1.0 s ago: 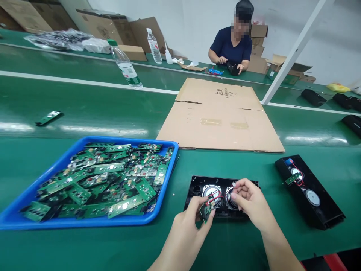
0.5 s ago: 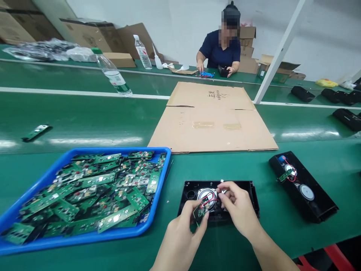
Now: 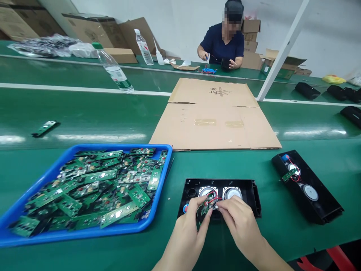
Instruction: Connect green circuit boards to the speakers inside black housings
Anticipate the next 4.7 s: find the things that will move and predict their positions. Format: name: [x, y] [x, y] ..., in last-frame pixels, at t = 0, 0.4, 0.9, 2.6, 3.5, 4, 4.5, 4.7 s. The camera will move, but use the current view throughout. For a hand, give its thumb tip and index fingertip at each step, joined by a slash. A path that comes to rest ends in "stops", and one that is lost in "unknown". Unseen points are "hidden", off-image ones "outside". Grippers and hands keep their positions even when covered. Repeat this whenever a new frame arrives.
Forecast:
black speaker housing: [220, 199] [220, 199] [220, 199] [209, 198] [219, 191] [219, 191] [214, 203] [214, 205]
black speaker housing: [306, 186] [306, 186] [306, 186] [306, 186] [301, 184] [327, 170] [335, 168] [335, 168]
green circuit board: [204, 210] [203, 209] [203, 211] [204, 207] hidden hidden [206, 229] [206, 229]
right hand: [222, 208]/[214, 209] [220, 204]/[213, 207] [219, 206]/[215, 213] [226, 228]/[222, 188] [298, 197]/[310, 176] [322, 175]/[336, 161] [279, 195]/[292, 162] [245, 241]/[241, 181]

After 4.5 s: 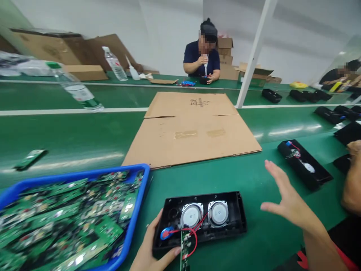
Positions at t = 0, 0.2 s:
right hand: [260, 198]/[267, 164] [233, 252]/[222, 191]

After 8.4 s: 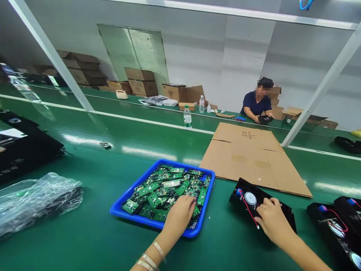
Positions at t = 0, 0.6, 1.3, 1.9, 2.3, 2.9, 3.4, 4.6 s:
black speaker housing: [262, 207] [260, 225] stops
green circuit board: hidden [200, 195] [214, 212] [213, 216] [215, 219] [219, 224] [220, 224] [248, 224]
left hand: [194, 203]/[198, 204] [200, 197]/[200, 200] [224, 213]/[219, 211] [222, 214]/[218, 215] [218, 209]/[224, 211] [223, 214]/[227, 218] [225, 233]/[228, 223] [252, 229]/[250, 220]
right hand: [257, 214]/[257, 217] [240, 263]/[232, 260] [226, 210]/[225, 214] [236, 204]/[231, 205] [232, 218]/[235, 220] [226, 222]/[222, 226] [228, 232]/[221, 230] [257, 219]/[255, 219]

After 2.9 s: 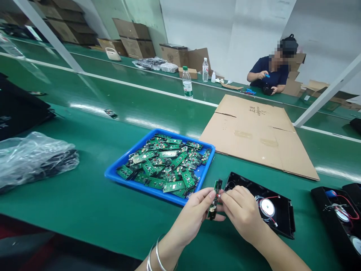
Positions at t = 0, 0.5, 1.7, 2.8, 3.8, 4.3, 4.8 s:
green circuit board: [215, 199] [217, 200] [248, 202] [247, 204] [243, 199] [247, 200] [247, 199]
left hand: [221, 191]/[225, 194] [222, 210]/[225, 199] [252, 208]/[250, 198] [252, 210]/[260, 200] [248, 203]/[246, 196] [251, 204]/[251, 195] [248, 202]/[250, 195]
right hand: [223, 198]/[218, 202] [225, 210]/[217, 206] [258, 197]/[256, 197] [254, 205]/[249, 207] [277, 199]/[274, 202] [257, 206]/[252, 209] [258, 205]/[251, 206]

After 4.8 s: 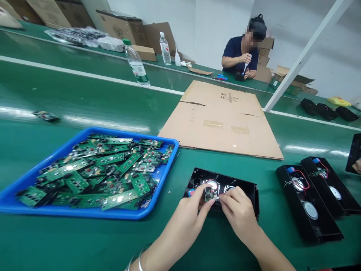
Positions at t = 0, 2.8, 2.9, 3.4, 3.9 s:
black speaker housing: [307, 202] [307, 202] [307, 202] [308, 198] [321, 189]
black speaker housing: [222, 194] [234, 195] [236, 195] [243, 199] hidden
green circuit board: [290, 182] [290, 182] [290, 182] [290, 183] [310, 175]
green circuit board: [210, 194] [235, 209] [237, 209] [242, 210] hidden
right hand: [222, 198]/[216, 201] [247, 228]/[263, 196] [249, 230]/[265, 198] [283, 219]/[295, 197] [321, 205]/[336, 192]

